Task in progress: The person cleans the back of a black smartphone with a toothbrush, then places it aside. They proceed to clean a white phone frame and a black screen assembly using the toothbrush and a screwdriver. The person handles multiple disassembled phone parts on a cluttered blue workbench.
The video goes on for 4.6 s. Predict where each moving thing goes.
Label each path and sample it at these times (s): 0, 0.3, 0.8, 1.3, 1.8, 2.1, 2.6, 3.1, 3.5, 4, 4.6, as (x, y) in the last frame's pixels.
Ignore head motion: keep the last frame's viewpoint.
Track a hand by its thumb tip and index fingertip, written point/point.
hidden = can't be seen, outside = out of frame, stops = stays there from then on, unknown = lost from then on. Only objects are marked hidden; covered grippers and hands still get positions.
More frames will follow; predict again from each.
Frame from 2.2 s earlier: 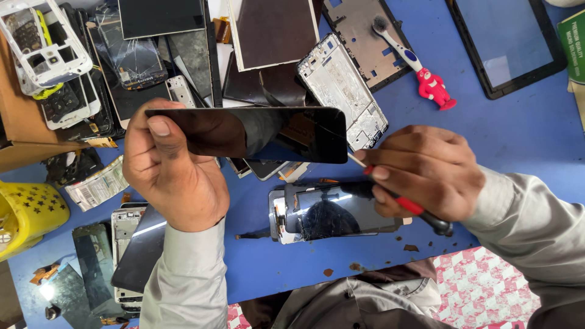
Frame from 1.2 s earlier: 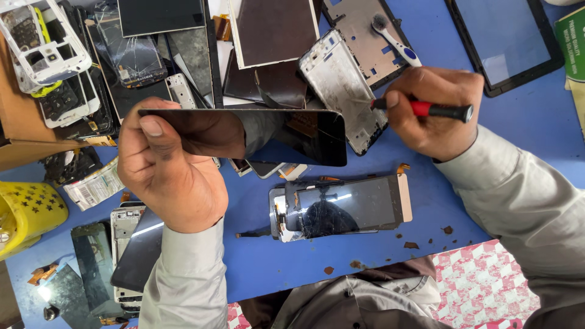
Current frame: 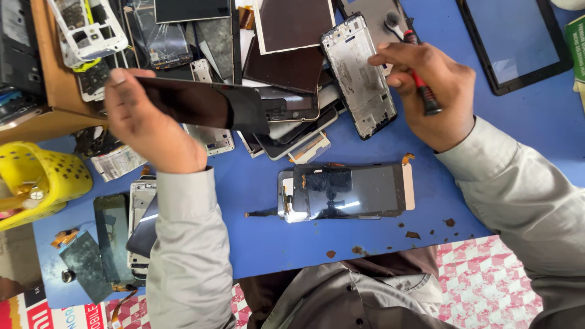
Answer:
black glass phone screen: (201, 104) (207, 104) (220, 119) (216, 128) (189, 148) (115, 93) outside outside outside outside outside
red and black screwdriver: (418, 73) (400, 72) stops
left hand: (111, 76)/(148, 86) (134, 72)/(162, 78) (161, 69)/(168, 75) (156, 66)/(160, 82) (142, 129)/(138, 127) (28, 79)/(32, 83) outside outside outside outside outside
right hand: (395, 68)/(391, 50) (374, 76)/(371, 64) (358, 99)/(370, 62) (358, 103)/(368, 58) (356, 106)/(367, 61) (359, 105)/(368, 61) (362, 103)/(370, 58) (358, 103)/(367, 56) (358, 103)/(366, 57) (361, 103)/(369, 59) (363, 105)/(374, 60)

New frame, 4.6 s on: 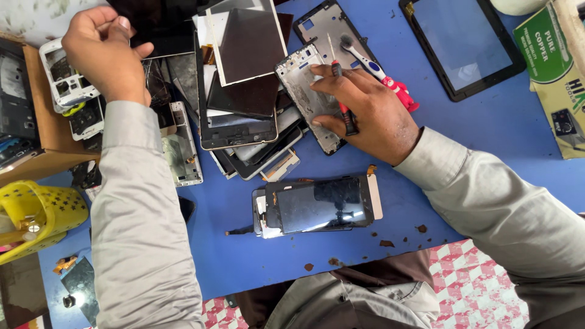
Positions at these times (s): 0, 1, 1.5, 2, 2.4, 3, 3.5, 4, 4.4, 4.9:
black glass phone screen: (165, 15) (165, 2) (165, 2) (165, 2) (165, 2) (165, 2) (178, 1) (185, 5) (192, 14) (194, 13)
red and black screwdriver: (340, 90) (344, 85) (346, 77) (342, 79) (348, 94) (345, 93) (251, 7) (247, 5) (252, 7) (255, 9)
silver phone frame: (313, 97) (315, 90) (318, 79) (313, 77) (315, 103) (324, 133) stops
left hand: (120, 17)/(117, 13) (395, 271)/(372, 273) (378, 193)/(344, 194) (317, 169)/(300, 175) (272, 164)/(255, 187) (196, 141)/(195, 159) (183, 101)/(154, 78) (190, 69)/(164, 45) (198, 71)/(170, 47) (202, 69)/(180, 45)
right hand: (316, 125)/(317, 85) (320, 121)/(319, 78) (323, 111)/(322, 69) (322, 106)/(319, 69) (325, 118)/(322, 84) (322, 92)/(316, 77) (235, 11)/outside (227, 12)/outside (236, 16)/(247, 1) (236, 15)/(248, 5)

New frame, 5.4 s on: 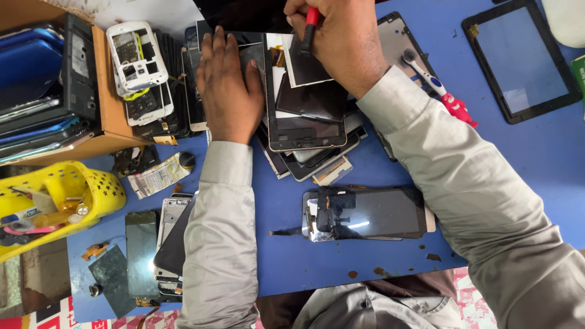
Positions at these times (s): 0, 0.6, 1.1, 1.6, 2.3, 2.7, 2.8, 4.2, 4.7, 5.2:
black glass phone screen: (242, 13) (239, 29) (232, 37) (216, 15) (194, 17) (230, 49) (230, 48) (188, 53) stops
red and black screwdriver: (312, 18) (300, 28) (302, 22) (300, 13) (296, 14) (308, 31) (309, 31) (428, 12) (468, 45) (421, 85)
silver phone frame: (386, 144) (386, 144) (386, 144) (386, 144) (386, 144) (386, 144) (386, 144) (386, 144) (386, 144) (365, 116)
left hand: (250, 64)/(230, 37) (246, 60)/(226, 38) (248, 58)/(223, 38) (248, 56)/(222, 33) (251, 57)/(223, 28) (251, 61)/(225, 37) (251, 60)/(225, 36) (255, 56)/(223, 32) (249, 53)/(221, 32) (250, 52)/(221, 29)
right hand: (292, 16)/(294, 11) (284, 35)/(285, 30) (283, 38)/(281, 28) (277, 23)/(275, 13) (278, 18)/(270, 11) (287, 22)/(296, 30) (287, 21)/(298, 32) outside/(401, 7) (434, 42)/(432, 48) (405, 88)/(395, 67)

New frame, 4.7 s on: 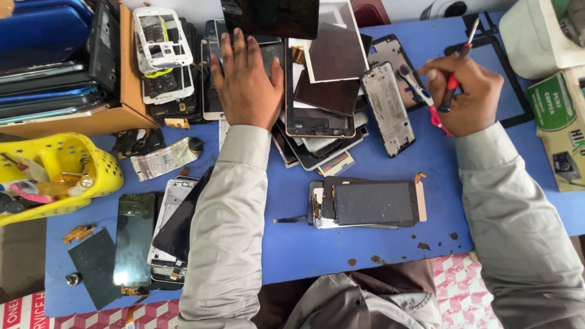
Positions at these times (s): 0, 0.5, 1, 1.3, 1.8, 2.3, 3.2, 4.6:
red and black screwdriver: (458, 69) (427, 93) (434, 98) (376, 188) (379, 191) (380, 209) (396, 162) (379, 180)
silver phone frame: (388, 109) (382, 108) (398, 101) (352, 191) (351, 184) (359, 192) (372, 176) (369, 201)
gold-edged phone screen: (378, 202) (378, 202) (378, 202) (378, 202) (378, 202) (393, 182) (419, 148) (415, 159)
stack of broken phone screens: (352, 205) (352, 205) (352, 205) (352, 205) (352, 205) (327, 210) (360, 209) (336, 198)
right hand: (433, 65)/(431, 70) (414, 95)/(407, 78) (386, 135)/(407, 98) (367, 219)/(357, 192) (365, 229)/(357, 191) (368, 231)/(363, 212) (377, 209)/(377, 161) (383, 223)/(362, 183)

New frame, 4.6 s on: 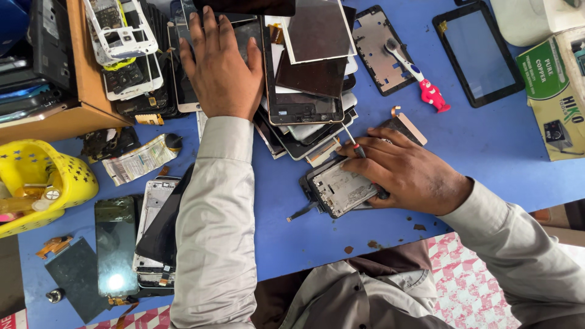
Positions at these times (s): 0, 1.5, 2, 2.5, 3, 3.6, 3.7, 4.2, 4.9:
red and black screwdriver: (363, 160) (389, 215) (424, 203) (399, 188) (327, 260) (366, 178) (365, 179) (370, 187) (407, 184)
silver phone frame: (355, 183) (362, 174) (366, 182) (363, 190) (311, 239) stops
gold-edged phone screen: (398, 135) (386, 144) (386, 144) (386, 144) (386, 144) (388, 140) (391, 142) (405, 166) (423, 176)
stack of broken phone screens: (320, 183) (334, 174) (334, 174) (334, 174) (334, 174) (339, 188) (338, 186) (349, 187) (382, 187)
right hand: (369, 204)/(346, 165) (362, 209)/(368, 193) (393, 194)/(396, 183) (379, 205)/(376, 182) (317, 279)/(306, 250) (359, 221)/(339, 168) (356, 219)/(336, 168) (363, 215)/(348, 172) (393, 214)/(386, 171)

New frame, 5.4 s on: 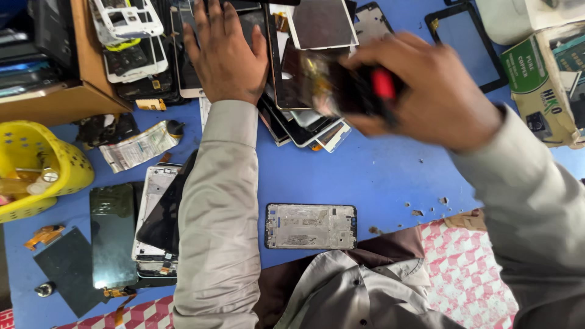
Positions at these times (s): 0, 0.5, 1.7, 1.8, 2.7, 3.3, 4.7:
red and black screwdriver: (383, 86) (294, 18) (413, 141) (407, 153) (426, 162) (438, 98) (458, 126)
gold-edged phone screen: (361, 82) (334, 22) (298, 38) stops
stack of broken phone screens: (340, 84) (277, 20) (386, 143) (382, 154) (391, 159) (385, 155) (385, 155)
left hand: (253, 27)/(224, 4) (246, 30)/(223, 2) (243, 42)/(225, 5) (244, 41)/(225, 5) (246, 39)/(228, 5) stops
right hand: (355, 120)/(356, 64) (285, 52)/outside (384, 176)/(389, 125) (384, 183)/(386, 138) (403, 189)/(401, 148) (408, 143)/(410, 89) (433, 152)/(425, 109)

